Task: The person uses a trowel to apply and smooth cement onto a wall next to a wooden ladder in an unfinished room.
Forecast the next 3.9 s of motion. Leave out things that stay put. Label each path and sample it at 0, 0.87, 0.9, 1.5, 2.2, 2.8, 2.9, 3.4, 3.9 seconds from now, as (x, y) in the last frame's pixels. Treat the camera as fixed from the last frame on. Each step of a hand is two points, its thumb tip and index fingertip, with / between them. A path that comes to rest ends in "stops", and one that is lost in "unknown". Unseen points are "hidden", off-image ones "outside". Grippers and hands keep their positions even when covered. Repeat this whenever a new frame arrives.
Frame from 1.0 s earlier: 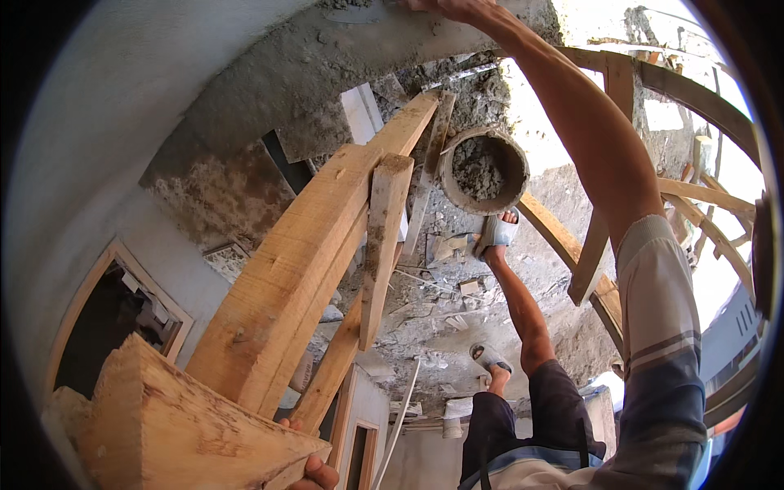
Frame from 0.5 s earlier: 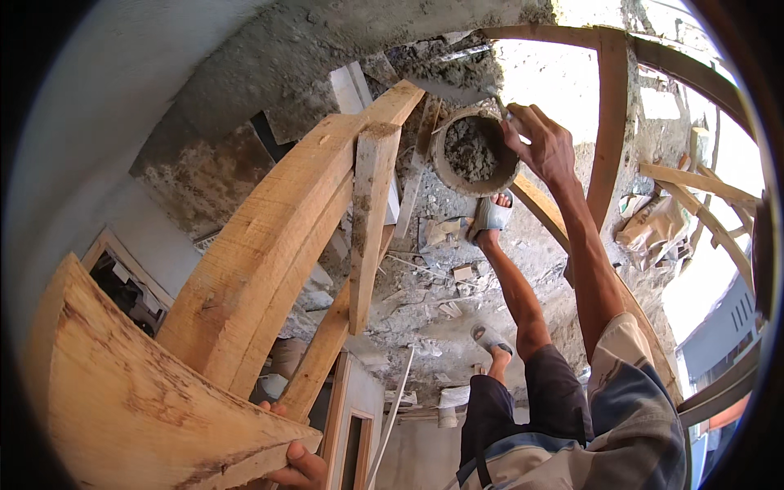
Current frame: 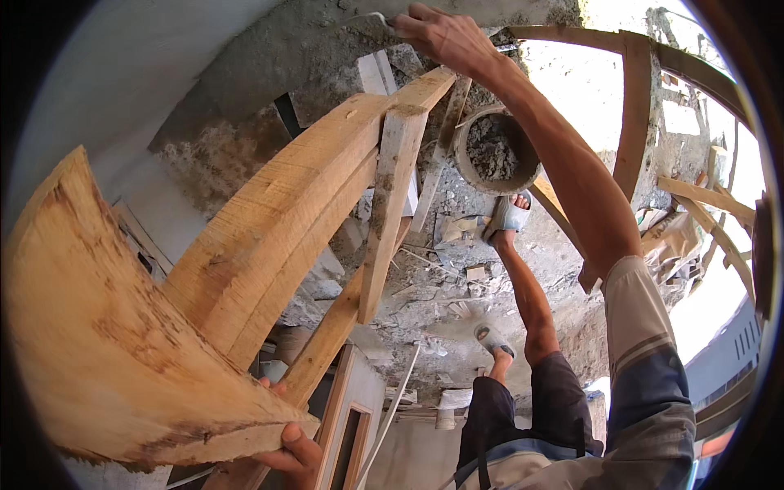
metal trowel: (372, 26) (370, 67) (351, 61) (340, 21) (367, 57) (501, 85) (536, 175) (496, 110) (458, 196)
long wooden screed board: (122, 349) (145, 379) (149, 384) (150, 371) (121, 332) (197, 346) (222, 365) (242, 384) (240, 376)
left hand: (287, 430)/(207, 421) (309, 429)/(249, 428) (305, 430)/(240, 425) (300, 429)/(229, 418) (291, 427)/(212, 411) (269, 414)/(214, 382) (273, 415)/(215, 383) (277, 419)/(218, 388) (291, 410)/(221, 380)
right hand: (418, 40)/(405, 22) (418, 41)/(416, 38) (403, 39)/(401, 36) (373, 17)/(366, 16) (420, 35)/(417, 26) (550, 139)/(537, 115) (543, 191)/(541, 171) (517, 148)/(516, 135) (504, 217)/(503, 206)

